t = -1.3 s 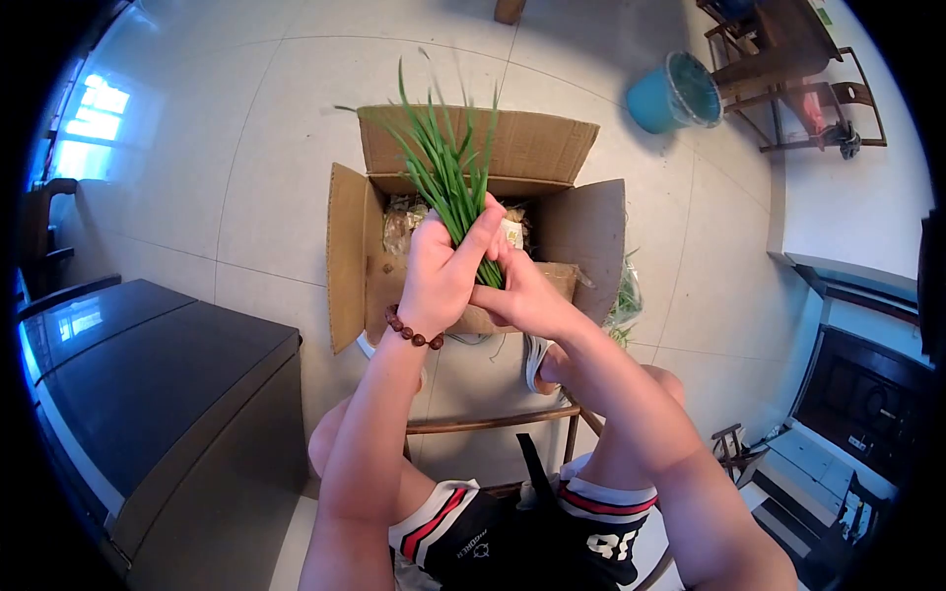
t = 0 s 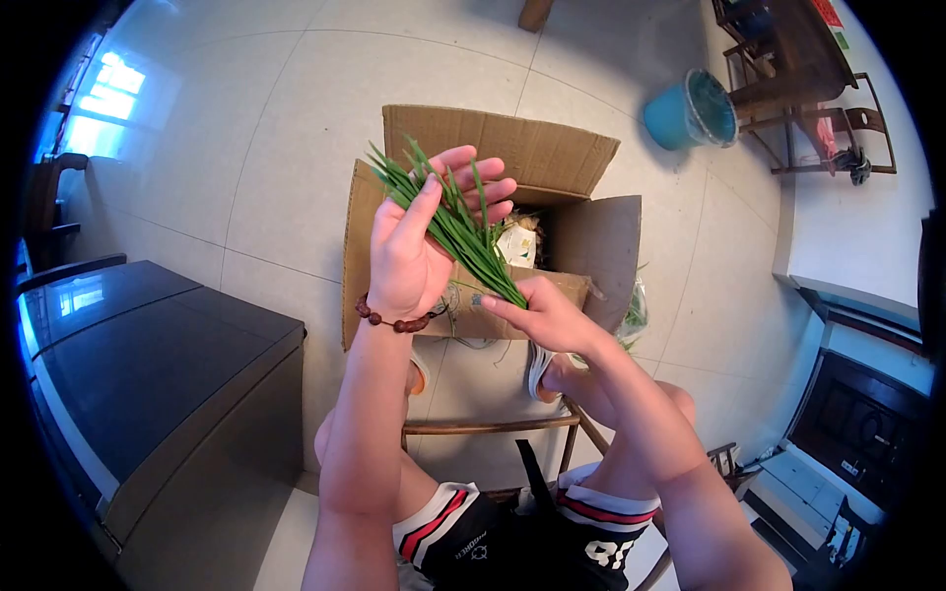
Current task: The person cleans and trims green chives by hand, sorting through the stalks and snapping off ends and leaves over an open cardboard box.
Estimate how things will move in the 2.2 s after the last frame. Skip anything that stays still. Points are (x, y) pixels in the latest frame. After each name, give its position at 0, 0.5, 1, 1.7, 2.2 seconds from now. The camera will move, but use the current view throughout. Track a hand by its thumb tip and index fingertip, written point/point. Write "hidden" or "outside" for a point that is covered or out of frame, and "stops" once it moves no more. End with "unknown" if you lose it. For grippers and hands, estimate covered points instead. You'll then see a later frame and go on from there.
bunch of green chives: (457, 232) (453, 230) (442, 231) (503, 212) (523, 228)
left hand: (432, 175)/(470, 150) (442, 181)/(451, 162) (391, 169)/(399, 163) (451, 185)/(453, 148) (417, 176)/(432, 178)
right hand: (486, 302)/(517, 325) (490, 296)/(516, 320) (489, 298)/(508, 315) (563, 259)/(568, 256) (591, 258)/(599, 259)

